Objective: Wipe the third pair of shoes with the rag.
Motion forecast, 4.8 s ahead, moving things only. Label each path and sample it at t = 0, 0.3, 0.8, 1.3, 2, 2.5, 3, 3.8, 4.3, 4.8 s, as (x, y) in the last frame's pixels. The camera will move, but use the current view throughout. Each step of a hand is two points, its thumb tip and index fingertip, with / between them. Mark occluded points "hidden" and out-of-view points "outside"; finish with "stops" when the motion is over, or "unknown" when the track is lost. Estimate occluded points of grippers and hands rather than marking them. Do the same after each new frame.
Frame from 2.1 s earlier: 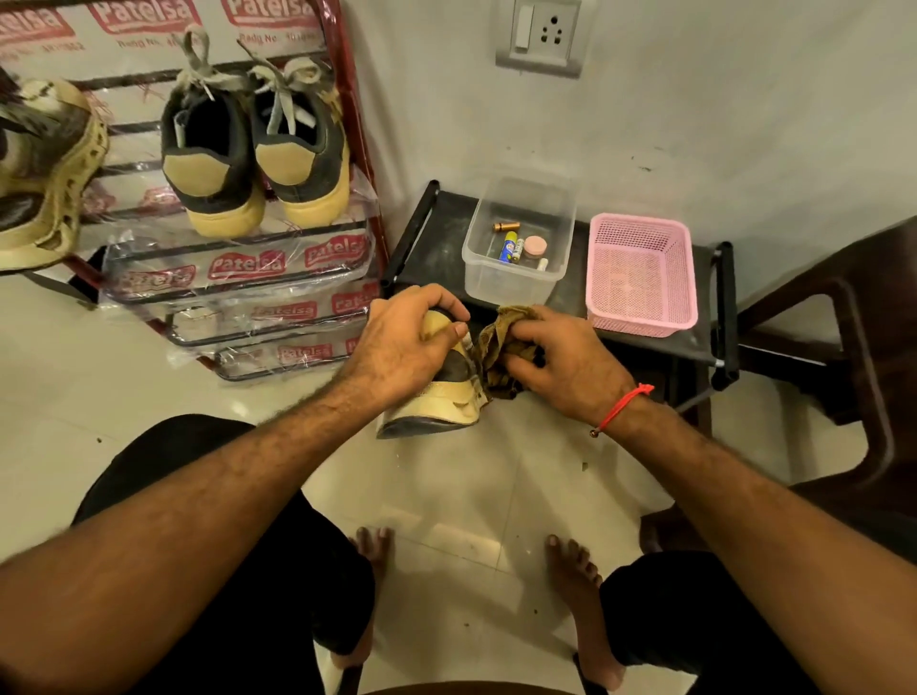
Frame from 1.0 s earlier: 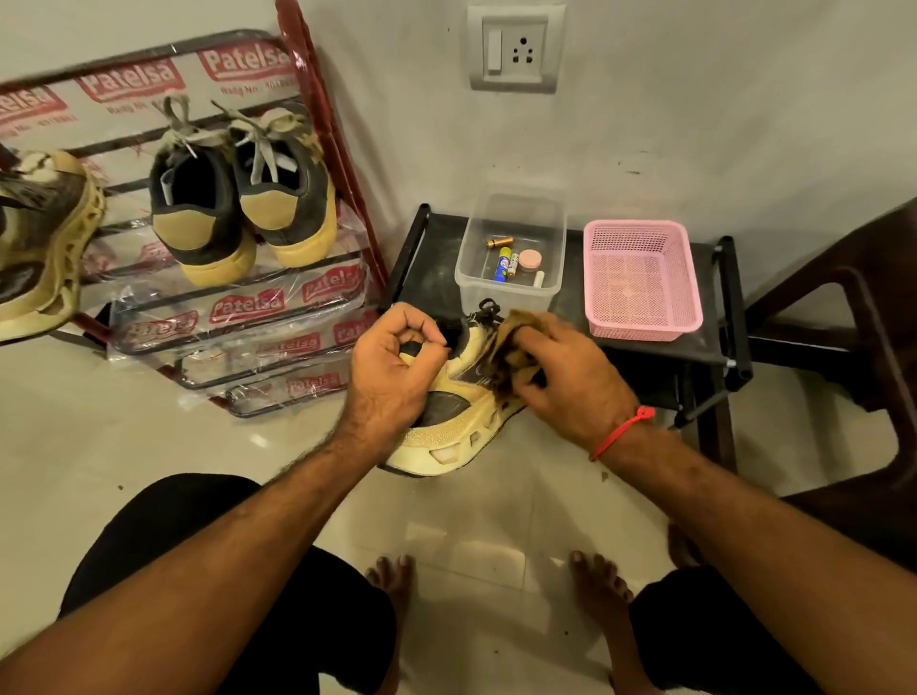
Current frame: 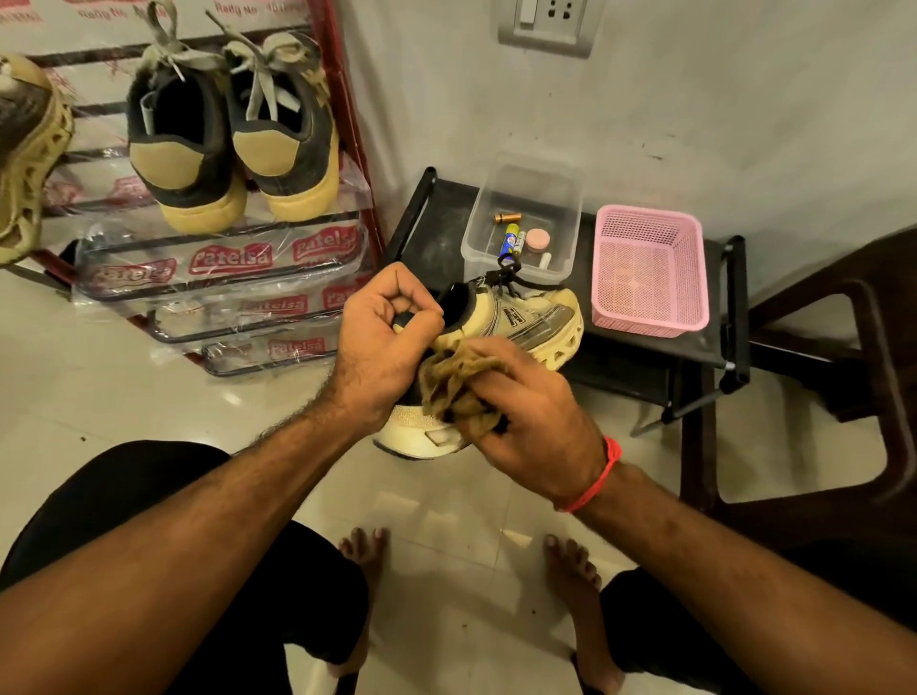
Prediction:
cream and grey sneaker with black laces: (480, 344) (463, 370) (471, 341) (483, 392) (468, 443) (512, 369) (496, 328) (504, 300) (507, 352) (512, 348)
brown checked rag: (456, 384) (489, 349) (452, 370) (524, 304) (532, 382) (568, 288) (535, 297) (537, 285) (508, 304) (583, 289)
left hand: (435, 312)/(433, 310) (441, 309)/(435, 310) (437, 309)/(434, 307) (452, 333)/(432, 316) (492, 368)/(476, 346) (496, 345)/(469, 328) (452, 308)/(450, 272) (448, 309)/(445, 273) (473, 336)/(482, 288) (467, 332)/(476, 297)
right hand: (481, 382)/(467, 359) (493, 370)/(482, 350) (468, 387)/(456, 364) (524, 327)/(506, 306) (502, 416)/(503, 399) (531, 311)/(541, 290) (559, 323)/(546, 282) (545, 323)/(524, 286) (524, 331)/(502, 273) (569, 319)/(572, 285)

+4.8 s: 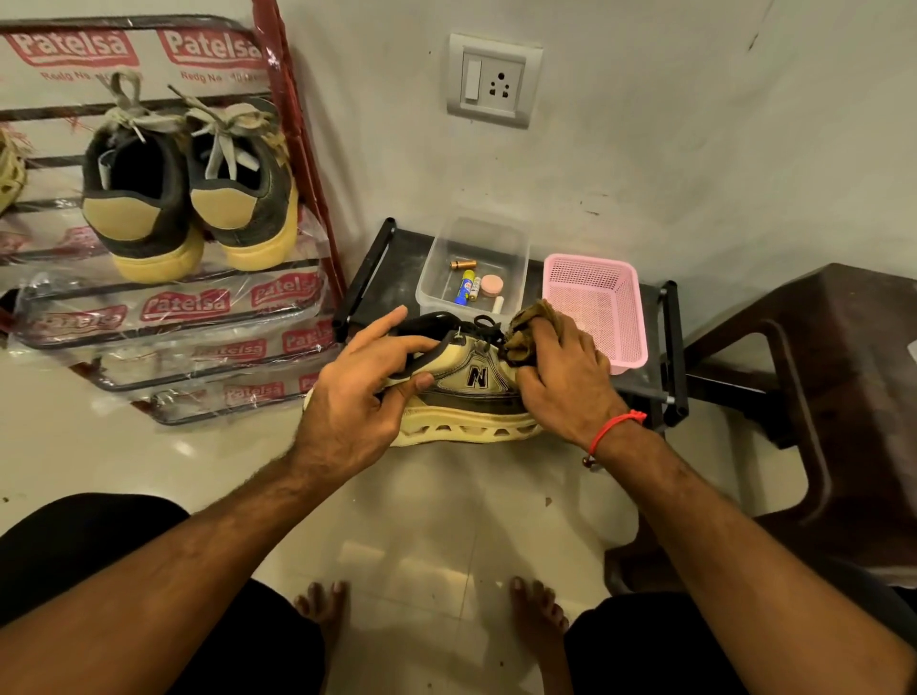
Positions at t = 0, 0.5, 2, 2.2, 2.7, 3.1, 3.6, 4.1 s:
cream and grey sneaker with black laces: (461, 390) (463, 376) (435, 354) (441, 356) (456, 352) (438, 364) (473, 392) (442, 404)
brown checked rag: (527, 332) (549, 321) (492, 326) (510, 319) (589, 305) (463, 336) (576, 337) (444, 350)
left hand: (418, 375)/(425, 342) (412, 369)/(414, 340) (403, 351)/(390, 348) (406, 351)/(392, 351) (404, 355)/(395, 331) (410, 361)/(402, 334) (425, 373)/(430, 345) (431, 373)/(421, 349)
right hand: (515, 361)/(517, 328) (558, 338)/(539, 321) (520, 350)/(499, 324) (500, 364)/(480, 334) (595, 325)/(578, 300) (485, 354)/(467, 324) (579, 361)/(556, 346) (468, 366)/(450, 335)

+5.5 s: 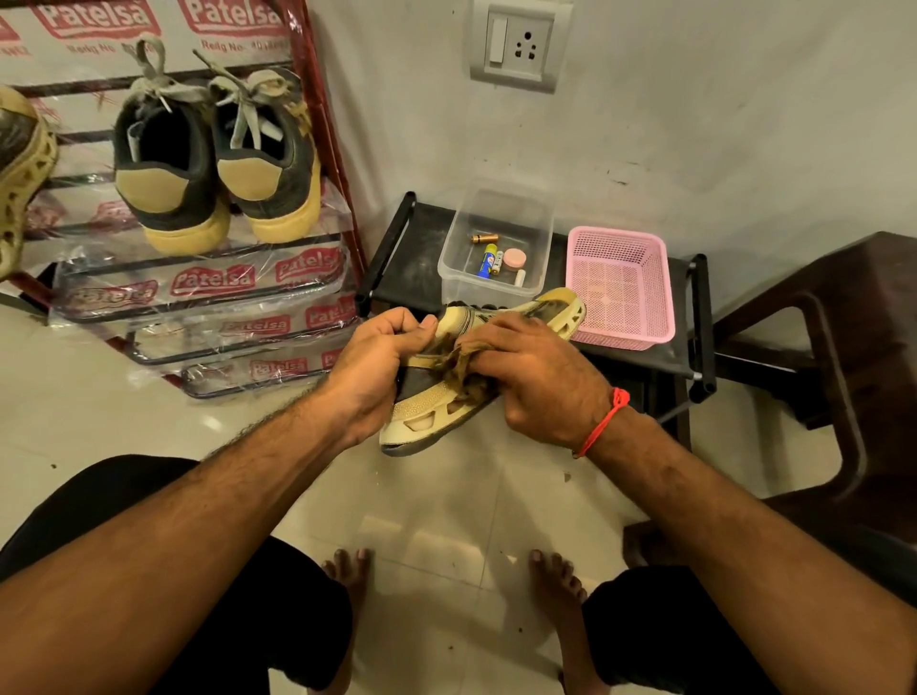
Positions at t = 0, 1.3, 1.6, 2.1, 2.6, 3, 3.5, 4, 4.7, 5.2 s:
cream and grey sneaker with black laces: (458, 370) (458, 415) (437, 421) (468, 366) (465, 403) (432, 404) (400, 405) (408, 392) (392, 402) (385, 428)
brown checked rag: (470, 363) (542, 402) (509, 423) (528, 393) (524, 400) (529, 372) (429, 425) (459, 382) (422, 403) (406, 423)
left hand: (437, 324)/(421, 346) (454, 342)/(422, 366) (443, 325)/(421, 339) (481, 389)/(470, 292) (470, 381)/(454, 357) (412, 304)/(389, 332) (396, 314)/(374, 334) (397, 293)/(382, 314) (417, 307)/(399, 326) (458, 322)/(414, 346)
right hand: (492, 383)/(464, 364) (520, 420)/(472, 358) (465, 393)/(466, 387) (493, 326)/(485, 336) (480, 345)/(470, 350) (497, 349)/(495, 315) (456, 429)/(428, 411) (462, 403)/(442, 387) (449, 411)/(416, 399) (407, 433)/(388, 423)

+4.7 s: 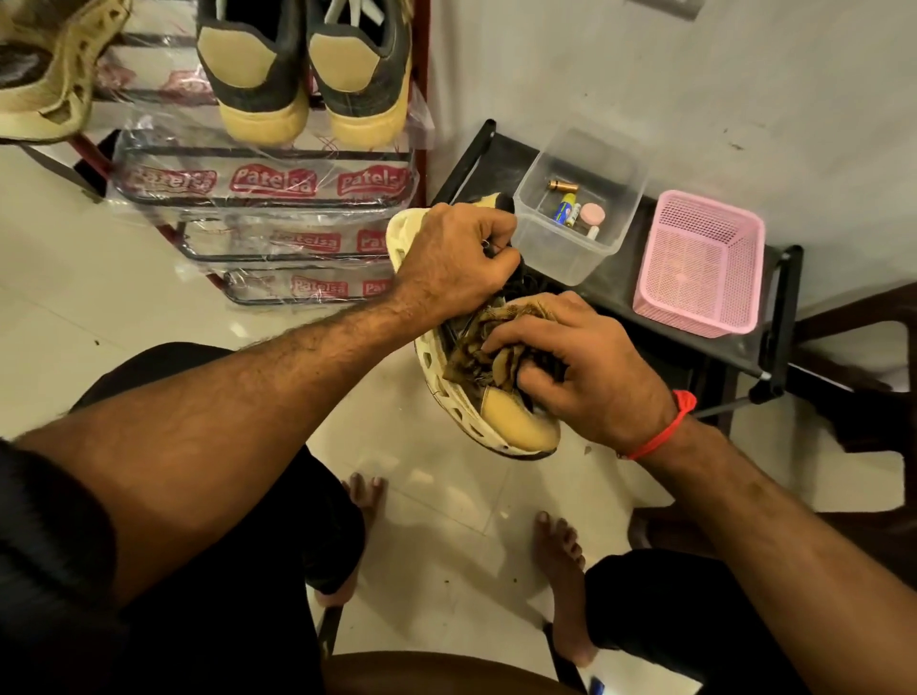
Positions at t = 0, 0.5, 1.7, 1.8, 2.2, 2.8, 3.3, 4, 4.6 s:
cream and grey sneaker with black laces: (458, 341) (442, 367) (450, 315) (457, 315) (482, 324) (470, 352) (490, 372) (509, 339) (458, 304)
brown checked rag: (494, 348) (475, 366) (571, 364) (571, 359) (574, 326) (565, 368) (581, 404) (620, 350) (489, 350)
left hand: (503, 244)/(483, 262) (541, 269)/(490, 287) (471, 205)/(439, 224) (470, 206)/(445, 228) (476, 204)/(456, 223) (493, 206)/(459, 240) (568, 283)/(522, 287) (560, 275)/(532, 276) (500, 218)/(470, 245)
right hand: (521, 362)/(489, 343) (477, 376)/(454, 362) (576, 374)/(565, 386) (571, 357)/(552, 364) (569, 336)/(541, 325) (541, 370)/(517, 278) (531, 366)/(527, 333) (599, 293)/(591, 267) (502, 377)/(470, 343)

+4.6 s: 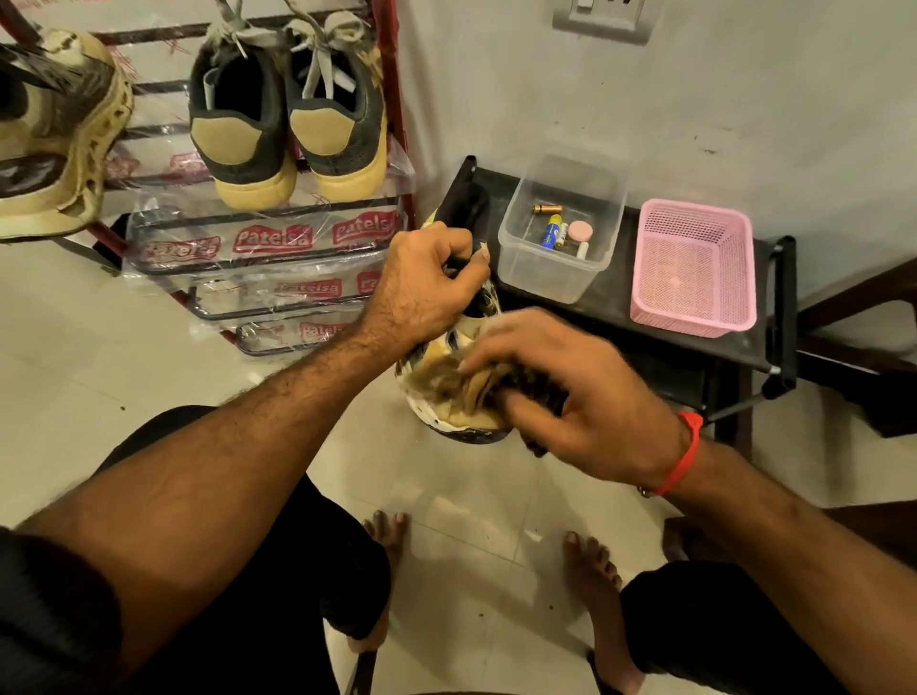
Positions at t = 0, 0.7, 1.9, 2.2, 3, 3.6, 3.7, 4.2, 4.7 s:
cream and grey sneaker with black laces: (451, 337) (459, 337) (464, 333) (460, 340) (459, 337) (472, 373) (466, 382) (547, 308) (551, 327)
brown checked rag: (480, 380) (468, 379) (529, 320) (530, 314) (513, 331) (574, 326) (576, 339) (633, 287) (642, 295)
left hand: (481, 252)/(455, 281) (472, 247)/(444, 279) (471, 244)/(469, 255) (468, 251)/(470, 265) (473, 257)/(473, 269) (521, 287)/(495, 307) (527, 290)/(495, 316) (529, 328)/(517, 249) (537, 388)/(514, 290)
right hand: (496, 405)/(461, 375) (516, 394)/(477, 379) (543, 336)/(525, 321) (548, 330)/(534, 322) (515, 358)/(501, 363) (557, 349)/(540, 291) (553, 359)/(545, 314) (598, 294)/(611, 262) (608, 299)/(615, 270)

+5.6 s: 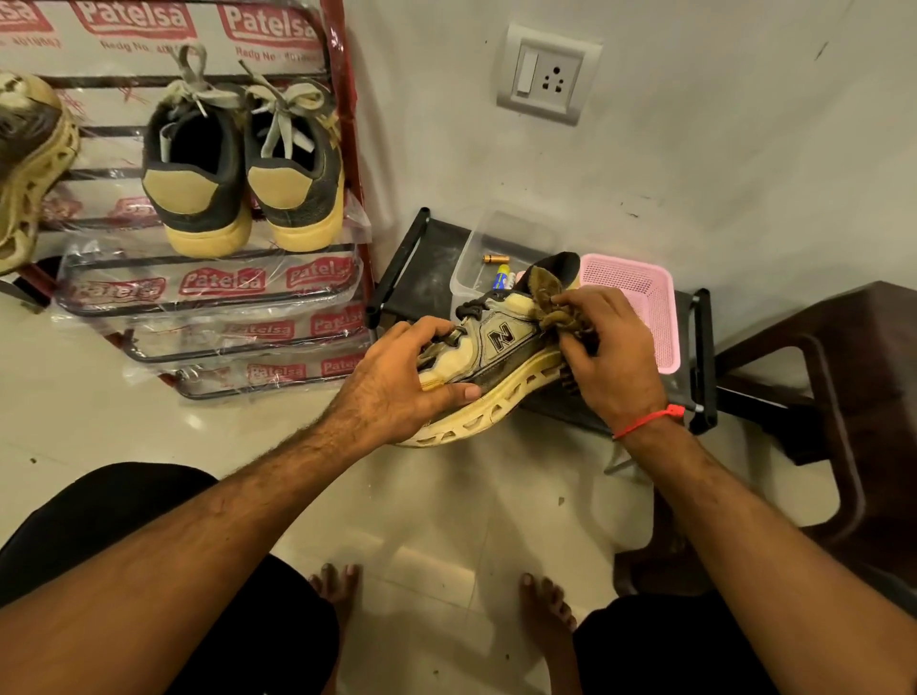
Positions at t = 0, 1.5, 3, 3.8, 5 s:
cream and grey sneaker with black laces: (487, 351) (507, 334) (520, 357) (508, 378) (433, 379)
brown checked rag: (559, 312) (508, 359) (470, 383) (630, 394) (563, 347)
left hand: (479, 393)/(456, 331) (473, 377)/(456, 321) (482, 396)/(470, 338) (469, 400)/(463, 343) (450, 316)/(410, 363)
right hand: (549, 340)/(543, 304) (511, 365)/(501, 329) (481, 380)/(470, 354) (597, 362)/(581, 323) (580, 286)/(583, 261)

